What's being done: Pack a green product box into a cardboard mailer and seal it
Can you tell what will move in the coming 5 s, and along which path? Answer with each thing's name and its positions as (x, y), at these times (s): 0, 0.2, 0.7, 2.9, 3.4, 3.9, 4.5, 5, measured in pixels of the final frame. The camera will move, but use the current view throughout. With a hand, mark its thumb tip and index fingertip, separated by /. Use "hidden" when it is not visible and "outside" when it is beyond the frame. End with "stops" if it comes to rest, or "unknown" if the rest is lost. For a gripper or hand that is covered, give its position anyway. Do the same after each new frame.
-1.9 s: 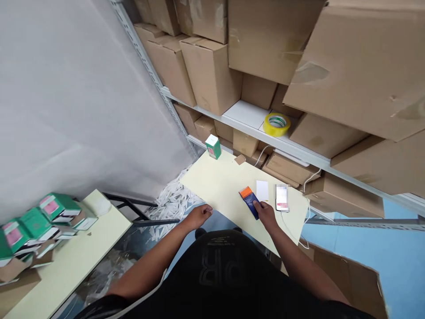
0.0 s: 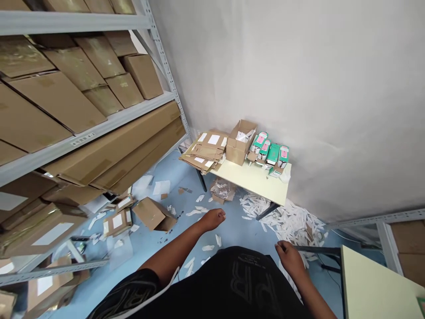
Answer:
small brown cardboard mailer: (207, 153) (207, 153) (207, 153) (339, 222) (394, 264) outside outside outside
left hand: (225, 217)/(225, 216) (219, 202)/(220, 201) (209, 171)/(210, 169) (314, 199)/(321, 195) (390, 224)/(385, 234) outside outside outside
right hand: (277, 244)/(276, 246) (269, 225)/(270, 229) (246, 177)/(247, 182) (402, 276)/(384, 258) outside outside outside outside

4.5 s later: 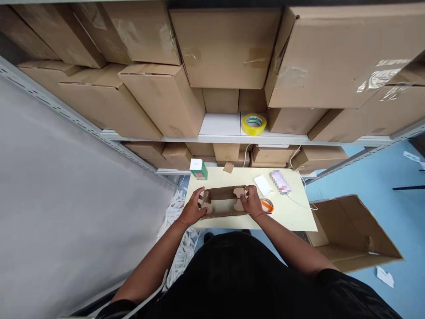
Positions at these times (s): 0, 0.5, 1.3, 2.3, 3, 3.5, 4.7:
orange and blue tape dispenser: (266, 206) (266, 206) (266, 206) (260, 205) (223, 194) (219, 193) (224, 199)
left hand: (206, 209)/(205, 188) (204, 204)/(208, 191) (207, 196)/(212, 195) (210, 204)/(217, 204) (204, 190)/(213, 196) (204, 190)/(207, 194) (202, 204)/(204, 204)
right hand: (242, 194)/(243, 189) (249, 204)/(244, 198) (239, 207)/(242, 206) (260, 210)/(262, 210) (221, 196)/(230, 198) (216, 194)/(229, 196) (222, 202)/(235, 200)

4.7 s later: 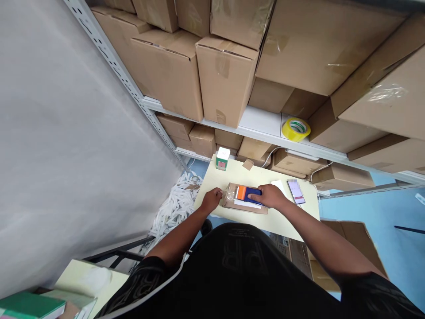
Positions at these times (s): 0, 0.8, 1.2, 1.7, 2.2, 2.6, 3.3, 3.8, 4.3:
orange and blue tape dispenser: (248, 194) (248, 195) (252, 197) (303, 207) (278, 213) (279, 213) (285, 212) stops
right hand: (248, 196)/(258, 198) (246, 198)/(255, 198) (251, 199)/(259, 198) (299, 206)/(308, 210) (268, 202)/(277, 208) (280, 212)/(284, 221) (278, 201)/(266, 204) (267, 202)/(260, 207) (269, 189)/(263, 195)

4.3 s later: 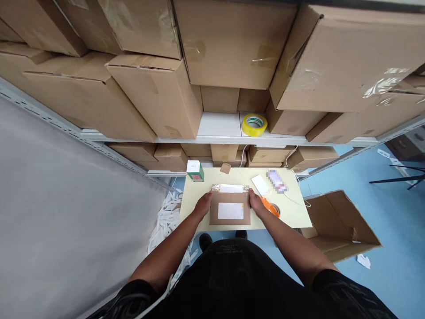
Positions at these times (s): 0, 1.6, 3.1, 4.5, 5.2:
small brown cardboard mailer: (230, 206) (230, 203) (225, 224) outside outside
left hand: (211, 191)/(215, 196) (204, 206)/(206, 203) (211, 250)/(208, 243) unknown
right hand: (248, 190)/(245, 197) (265, 214)/(264, 212) (244, 214)/(239, 208) outside outside

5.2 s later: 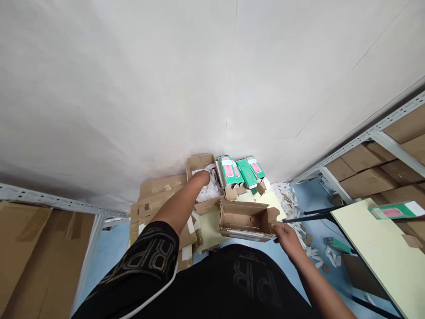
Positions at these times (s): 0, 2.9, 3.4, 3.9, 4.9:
small brown cardboard mailer: (247, 221) hidden outside stops
green product box: (397, 211) (393, 199) (390, 194) (409, 235) (393, 241)
left hand: (215, 182)/(213, 178) (423, 207)/(414, 199) (417, 192)/(413, 185) outside (423, 223)/(414, 220)

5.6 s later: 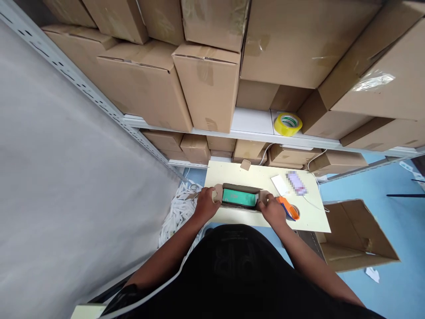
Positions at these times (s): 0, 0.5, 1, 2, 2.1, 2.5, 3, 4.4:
small brown cardboard mailer: (240, 198) (241, 200) (238, 213) outside outside outside outside outside
green product box: (239, 198) (240, 199) (235, 211) outside outside outside outside outside
left hand: (219, 201)/(216, 189) (222, 205)/(224, 202) (220, 236)/(218, 227) outside unknown
right hand: (259, 201)/(264, 198) (255, 205)/(258, 207) (255, 206)/(258, 210) outside outside outside outside outside

